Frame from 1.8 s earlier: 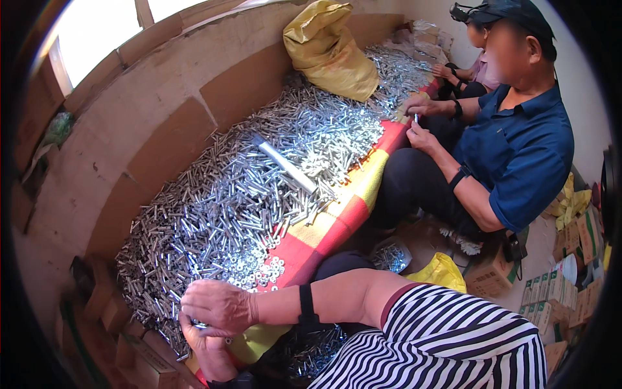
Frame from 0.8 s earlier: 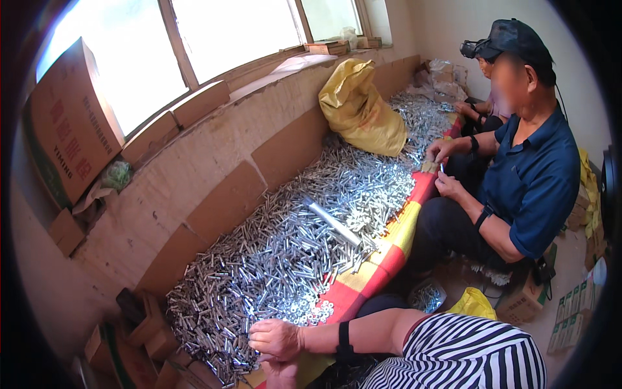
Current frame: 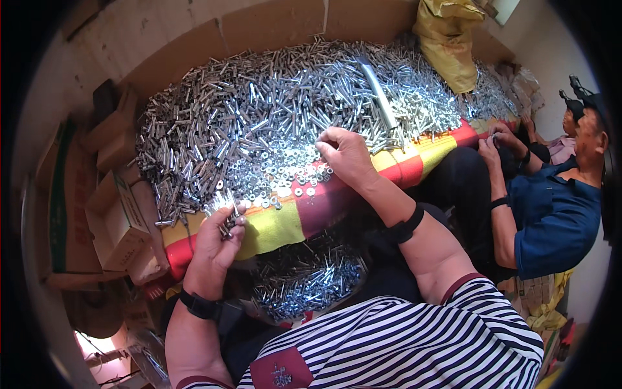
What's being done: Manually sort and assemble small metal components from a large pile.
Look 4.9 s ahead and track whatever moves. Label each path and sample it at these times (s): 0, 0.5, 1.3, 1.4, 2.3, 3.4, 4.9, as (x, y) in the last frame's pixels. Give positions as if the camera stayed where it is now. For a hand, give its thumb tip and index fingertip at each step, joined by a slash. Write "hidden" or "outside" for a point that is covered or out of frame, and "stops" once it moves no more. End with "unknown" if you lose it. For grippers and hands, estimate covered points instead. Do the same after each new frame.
bunch of metal expansion bolts: (226, 214) (255, 207) (247, 198) (248, 198) (239, 151) (221, 206) (230, 213)
left hand: (228, 206)/(236, 205) (256, 194)/(264, 195) (258, 198)/(260, 196) (256, 197)/(258, 196) (257, 156)/(251, 153) (239, 208)/(234, 203) (249, 220)/(241, 213)
right hand: (318, 145)/(322, 145) (286, 169)/(280, 161) (256, 197)/(245, 169) (263, 191)/(254, 166) (303, 144)/(307, 142) (304, 176)/(305, 171) (253, 204)/(256, 203)

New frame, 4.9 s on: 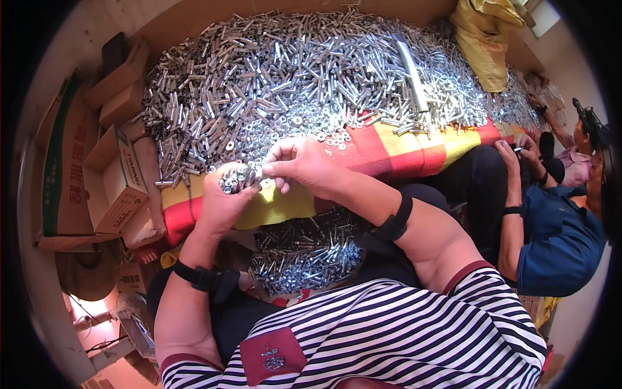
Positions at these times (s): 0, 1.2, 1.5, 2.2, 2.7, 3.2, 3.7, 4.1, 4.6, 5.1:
bunch of metal expansion bolts: (238, 178) (224, 172) (235, 168) (284, 167) (269, 193) (265, 177) (258, 159) stops
left hand: (258, 188)/(251, 179) (244, 179)/(241, 174) (256, 176)/(253, 168) (298, 177)/(293, 170) (281, 205)/(280, 191) (271, 164)/(274, 166) (277, 166)/(275, 162) (272, 163)/(271, 160) (276, 163)/(276, 157) (277, 162)/(279, 159)
right hand: (266, 170)/(269, 170) (263, 164)/(263, 161) (270, 160)/(263, 158) (306, 105)/(285, 119) (315, 139)/(314, 136) (309, 149)/(318, 144) (301, 151)/(306, 146) (298, 156)/(298, 148) (292, 143)/(285, 134) (290, 155)/(281, 143)

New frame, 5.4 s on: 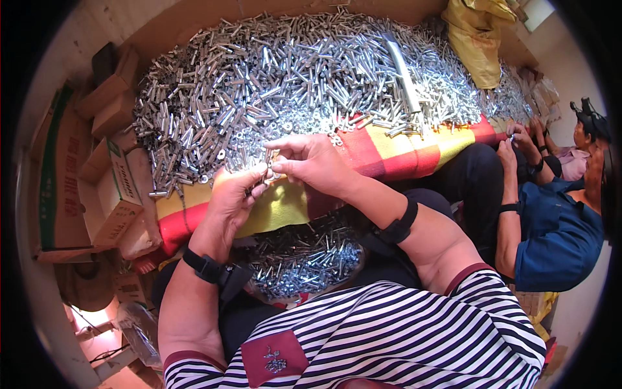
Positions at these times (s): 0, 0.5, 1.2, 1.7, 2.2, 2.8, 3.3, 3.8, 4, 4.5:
left hand: (264, 169)/(266, 166) (268, 178)/(267, 173) (254, 169)/(263, 168) (256, 175)/(260, 168) (251, 171)/(254, 164) (260, 166)/(263, 167) (266, 166)/(263, 159) (268, 169)/(263, 163) stops
right hand: (278, 165)/(269, 151) (287, 135)/(284, 133) (280, 152)/(276, 152) (279, 153)/(274, 155) (291, 137)/(281, 136) (273, 158)/(270, 160) (284, 144)/(283, 142) (277, 155)/(277, 157) (281, 154)/(279, 157) (307, 172)/(311, 166)

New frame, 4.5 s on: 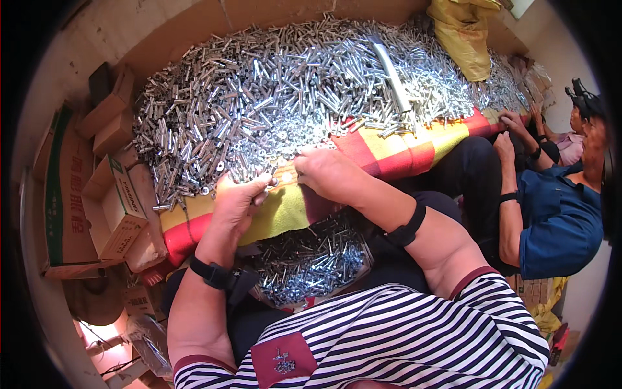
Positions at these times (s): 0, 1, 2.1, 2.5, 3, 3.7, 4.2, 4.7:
bunch of metal expansion bolts: (249, 173) (275, 175) (250, 173) (260, 182) (249, 177) (250, 174) (251, 170) (258, 173)
left hand: (267, 178)/(262, 171) (293, 184)/(287, 178) (268, 180)/(265, 176) (277, 188)/(272, 185) (268, 180)/(264, 176) (269, 180)/(265, 176) (269, 176)/(266, 169) (281, 183)/(276, 178)
right hand: (302, 177)/(305, 171) (301, 112)/(276, 125) (289, 177)/(291, 172) (287, 172)/(291, 172) (277, 164)/(279, 165) (291, 164)/(290, 158) (286, 160)/(282, 159) (282, 133)/(278, 148)

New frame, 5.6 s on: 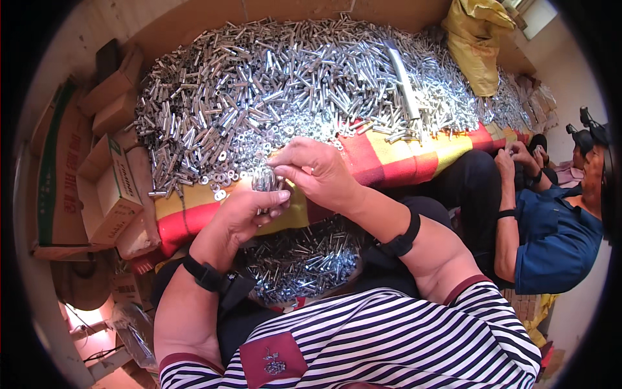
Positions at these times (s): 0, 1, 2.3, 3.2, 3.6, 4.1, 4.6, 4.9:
bunch of metal expansion bolts: (265, 182) (271, 175) (262, 176) (260, 183) (253, 176) (236, 174) (283, 155) (263, 132)
left hand: (287, 194)/(285, 190) (286, 181)/(290, 180) (268, 165)/(276, 175) (265, 170)/(271, 166) (251, 158)/(260, 152) (248, 176)/(251, 175) (300, 155)/(302, 157) (284, 133)/(284, 140)
right hand: (283, 171)/(275, 163) (281, 155)/(283, 158) (272, 147)/(277, 155) (266, 156)/(266, 162) (259, 190)/(254, 139) (324, 146)/(326, 142) (323, 161)/(325, 160) (315, 172)/(314, 170)

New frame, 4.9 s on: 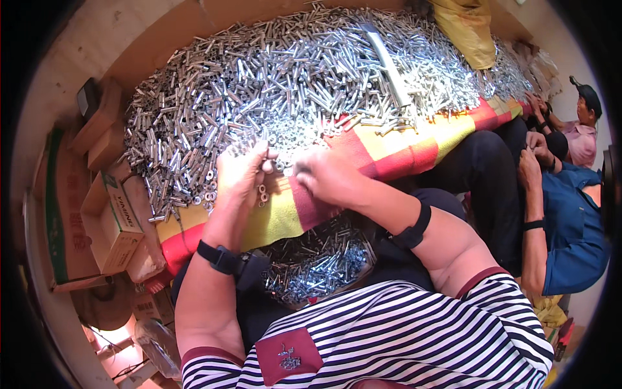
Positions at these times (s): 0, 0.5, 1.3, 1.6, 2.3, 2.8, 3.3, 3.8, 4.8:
bunch of metal expansion bolts: (244, 147) (221, 199) (250, 183) (248, 192) (239, 193) (229, 186) (238, 187) (232, 176) (238, 188)
left hand: (265, 145)/(267, 152) (238, 200)/(238, 199) (270, 188)/(267, 184) (271, 195)/(269, 188) (260, 193)/(258, 189) (248, 186)/(244, 185) (253, 189)/(255, 180) (256, 178)/(255, 175) (252, 192)/(250, 190)
right hand: (304, 179)/(303, 177) (295, 179)/(296, 178) (286, 168)/(284, 167) (282, 177)/(279, 177) (270, 158)/(273, 155) (261, 167)/(268, 168) (266, 169)/(260, 167) (256, 161)/(278, 165) (277, 160)/(281, 155)

